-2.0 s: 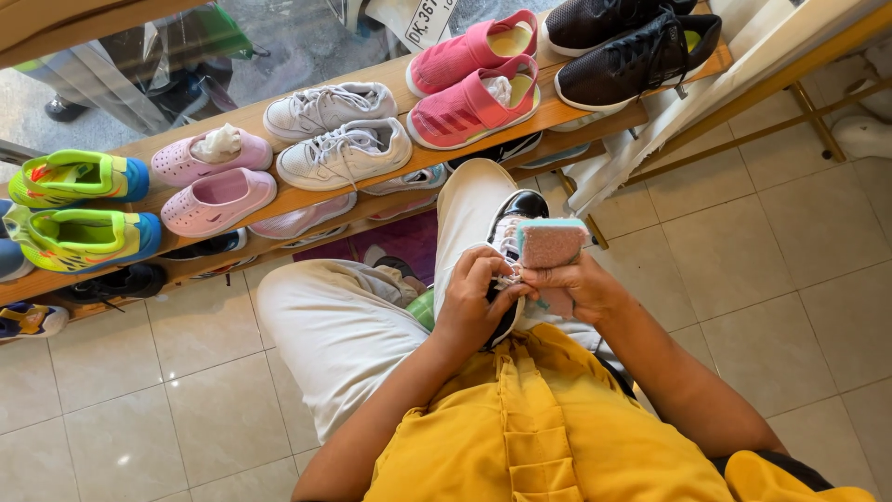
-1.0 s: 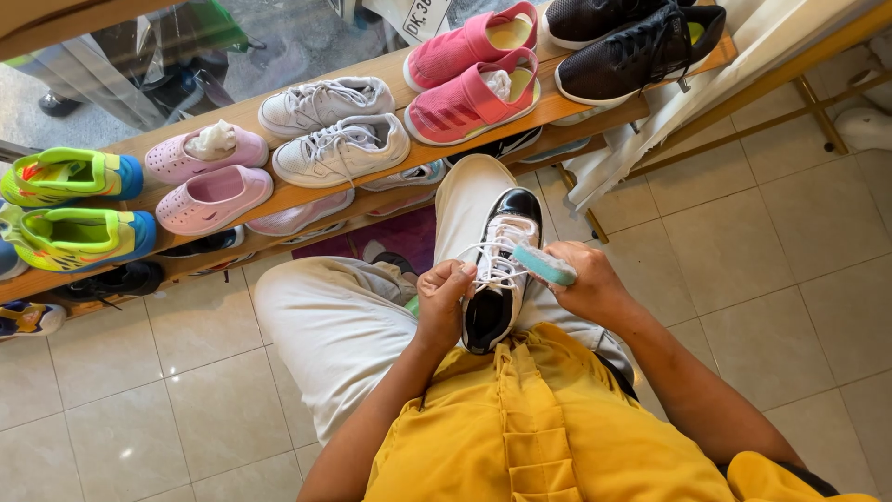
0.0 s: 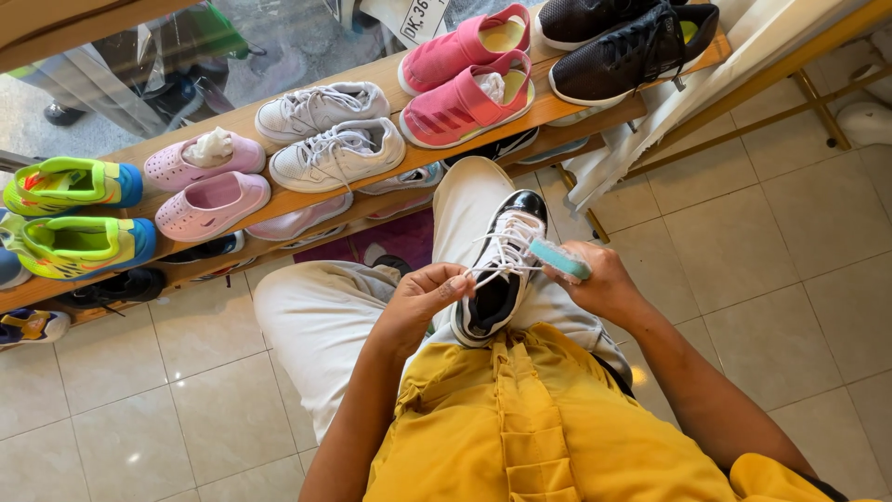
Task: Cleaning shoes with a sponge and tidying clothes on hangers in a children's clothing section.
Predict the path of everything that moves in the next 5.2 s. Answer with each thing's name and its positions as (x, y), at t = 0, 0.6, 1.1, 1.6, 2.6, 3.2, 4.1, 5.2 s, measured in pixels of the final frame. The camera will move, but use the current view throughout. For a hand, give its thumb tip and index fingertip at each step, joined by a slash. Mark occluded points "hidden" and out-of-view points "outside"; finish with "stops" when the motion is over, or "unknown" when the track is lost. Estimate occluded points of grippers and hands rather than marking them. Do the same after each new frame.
pink and teal sponge: (559, 258) (607, 273) (571, 187) (526, 246) (505, 268) (503, 253) (530, 243) (546, 225)
left hand: (460, 278)/(471, 288) (507, 269)/(509, 240) (519, 281)/(517, 272) (500, 265)/(502, 265) (485, 271)/(467, 256) (484, 271)/(468, 260) (498, 280)/(488, 271) (465, 273)/(468, 263)
right hand: (546, 271)/(556, 263) (592, 309)/(585, 278) (537, 231)/(526, 203) (503, 274)/(508, 235) (502, 278)/(491, 247) (495, 269)/(498, 252) (514, 271)/(503, 244) (520, 251)/(521, 232)

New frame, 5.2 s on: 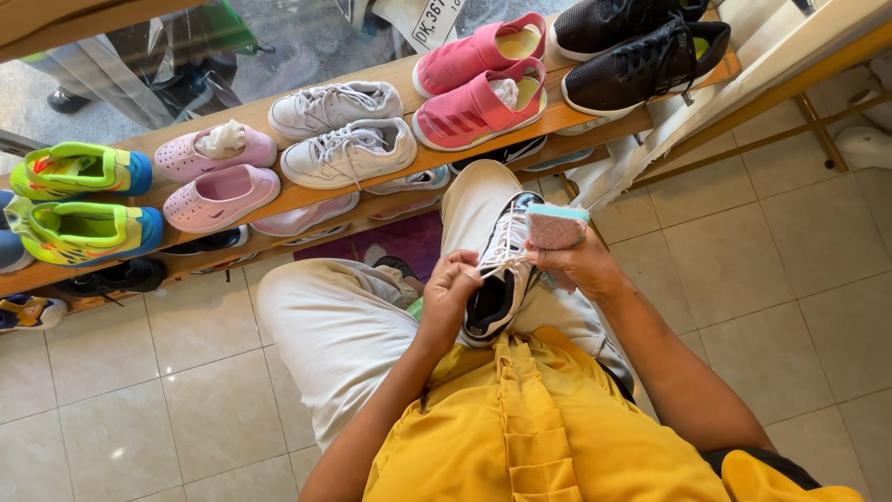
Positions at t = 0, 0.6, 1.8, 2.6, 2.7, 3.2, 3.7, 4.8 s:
pink and teal sponge: (556, 231) (500, 296) (553, 167) (517, 157) (504, 171) (471, 239) (457, 307) (539, 154)
white and black sneaker: (502, 269) (484, 253) (477, 249) (440, 245) (430, 227) (387, 231) (366, 244) (369, 177)
left hand: (473, 275)/(477, 266) (455, 301)/(471, 262) (443, 305)/(443, 247) (422, 296)/(379, 242) (419, 294)/(389, 234) (401, 281)/(376, 242) (373, 301)/(336, 248) (392, 215)/(389, 152)
right hand: (529, 256)/(530, 237) (507, 304)/(499, 267) (564, 180)/(548, 139) (527, 174)/(518, 136) (501, 210)/(498, 178) (475, 259)/(464, 217) (471, 309)/(448, 292) (511, 194)/(510, 130)

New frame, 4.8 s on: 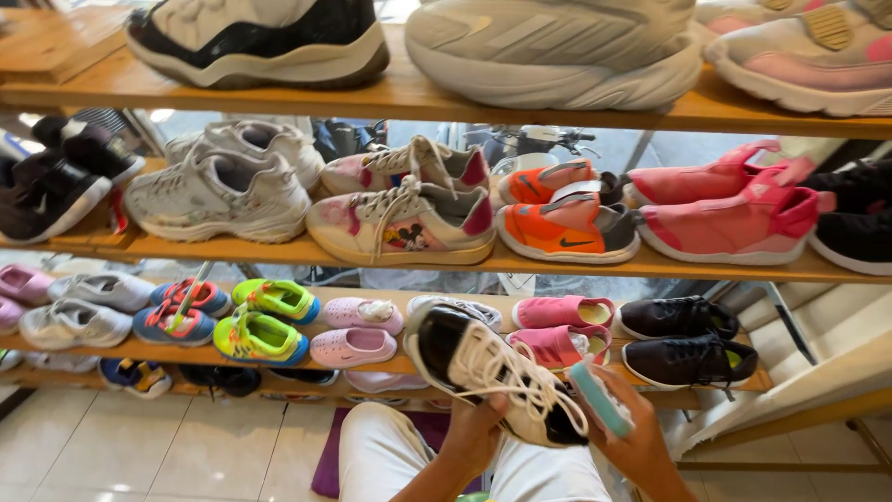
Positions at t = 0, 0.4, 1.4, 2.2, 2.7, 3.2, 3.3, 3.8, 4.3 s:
pink and teal sponge: (599, 396) (597, 367) hidden outside (437, 22) (670, 388) (678, 413) (596, 461) (595, 429)
white and black sneaker: (495, 374) (487, 296) outside (356, 25) (337, 7) hidden hidden hidden hidden
white and black sneaker: (258, 39) (258, 39) (255, 36) (251, 29) (278, 184) (567, 427) (576, 443) (550, 444) (547, 439)
left hand: (505, 402)/(505, 363) (514, 335)/(501, 293) (395, 37)/outside (322, 57)/(228, 47) (275, 321)/(231, 324) (537, 483)/(508, 416) (549, 489)/(524, 420) (532, 469)/(512, 448) (529, 458)/(506, 437)
right hand: (576, 417)/(582, 375) (551, 377)/(570, 332) outside (334, 10)/outside (374, 62)/(396, 39) (642, 388)/(612, 365) (647, 403)/(624, 386) (612, 461)/(617, 430) (605, 436)/(603, 410)

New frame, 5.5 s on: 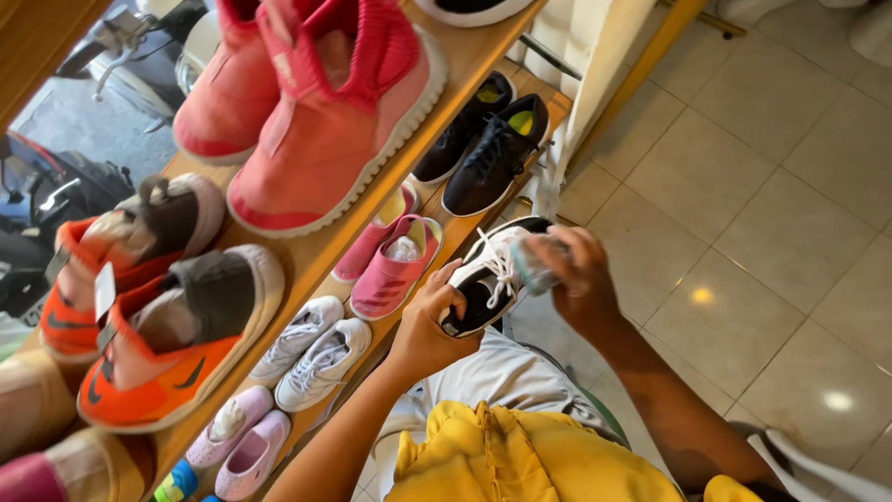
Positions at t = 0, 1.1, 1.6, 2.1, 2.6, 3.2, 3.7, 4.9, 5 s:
pink and teal sponge: (537, 264) (520, 223) (536, 206) (494, 178) (508, 184) (414, 205) (381, 260) (575, 171) (620, 161)
white and black sneaker: (491, 276) (504, 252) (510, 238) (484, 228) (463, 235) (389, 263) hidden (541, 170) (558, 168)
left hand: (477, 334)/(453, 314) (485, 291)/(482, 287) (487, 277)/(480, 271) (449, 273)/(456, 259) (419, 289)/(422, 281) (374, 294)/(370, 269) (345, 293)/(335, 269) (520, 176)/(501, 157) (538, 175)/(519, 154)
right hand: (561, 257)/(544, 227) (537, 235)/(534, 199) (547, 221)/(543, 188) (506, 201)/(500, 163) (505, 202)/(494, 172) (438, 211)/(418, 181) (395, 255)/(384, 231) (588, 191)/(578, 153) (619, 185)/(622, 143)

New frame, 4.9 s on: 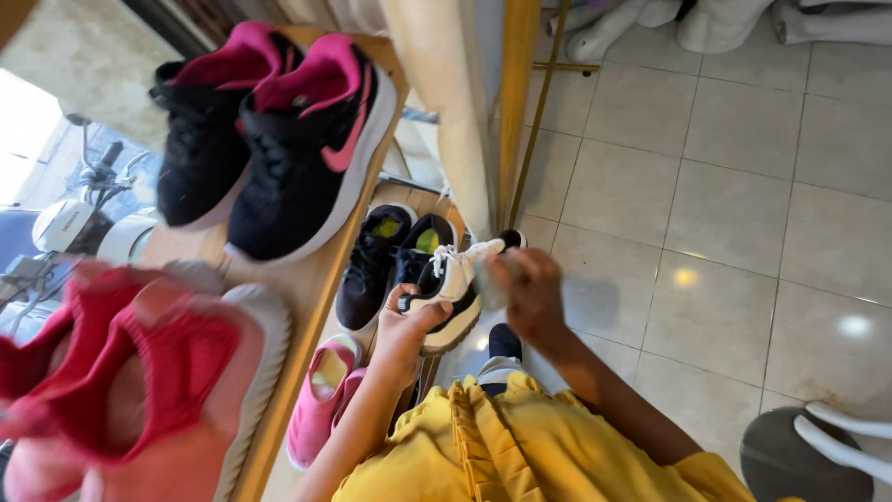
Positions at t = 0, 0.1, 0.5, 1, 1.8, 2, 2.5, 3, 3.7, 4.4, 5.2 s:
pink and teal sponge: (492, 279) (530, 251) (548, 240) (523, 281) (596, 274) (544, 268) (467, 334) outside outside (356, 469) (553, 247)
white and black sneaker: (460, 290) (475, 280) (493, 268) (496, 270) (532, 267) (557, 331) (534, 423) outside hidden hidden hidden
left hand: (441, 305)/(418, 291) (458, 297)/(435, 280) (481, 282)/(460, 264) (447, 274)/(467, 275) (548, 304)/(522, 309) (573, 336)/(542, 351) (575, 450)/(546, 471) outside unknown
right hand: (514, 290)/(486, 265) (540, 271)/(523, 238) (571, 255)/(550, 216) (531, 277)/(525, 259) (605, 251)/(579, 255) (563, 256)/(531, 280) (483, 310)/(446, 337) outside outside (396, 468)/(343, 468) (575, 256)/(544, 246)

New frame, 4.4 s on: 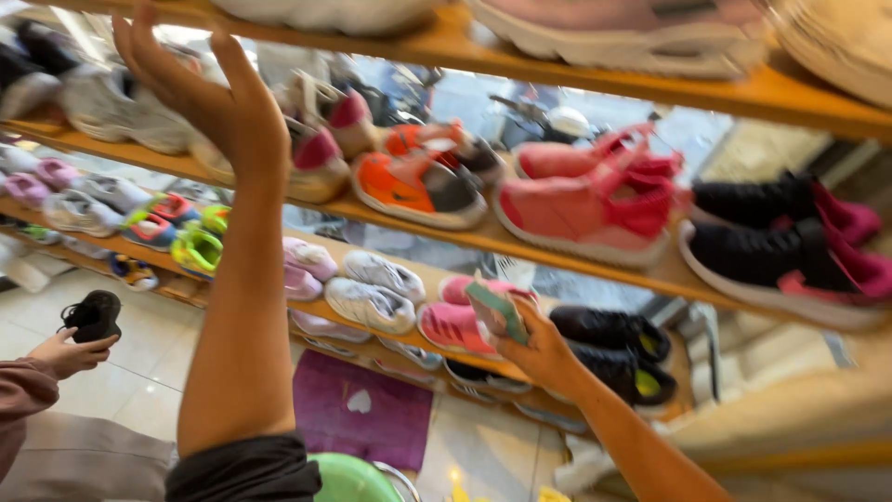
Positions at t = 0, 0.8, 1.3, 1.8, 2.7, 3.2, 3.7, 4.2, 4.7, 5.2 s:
pink and teal sponge: (498, 314) outside outside (614, 496) outside outside outside outside outside outside
left hand: (228, 46)/(162, 25) (588, 411)/(559, 374) (560, 395)/(531, 367) (492, 371)/(462, 347) outside outside outside outside outside outside
right hand: (498, 343)/(497, 305) outside outside outside/(607, 501) outside outside outside outside outside outside

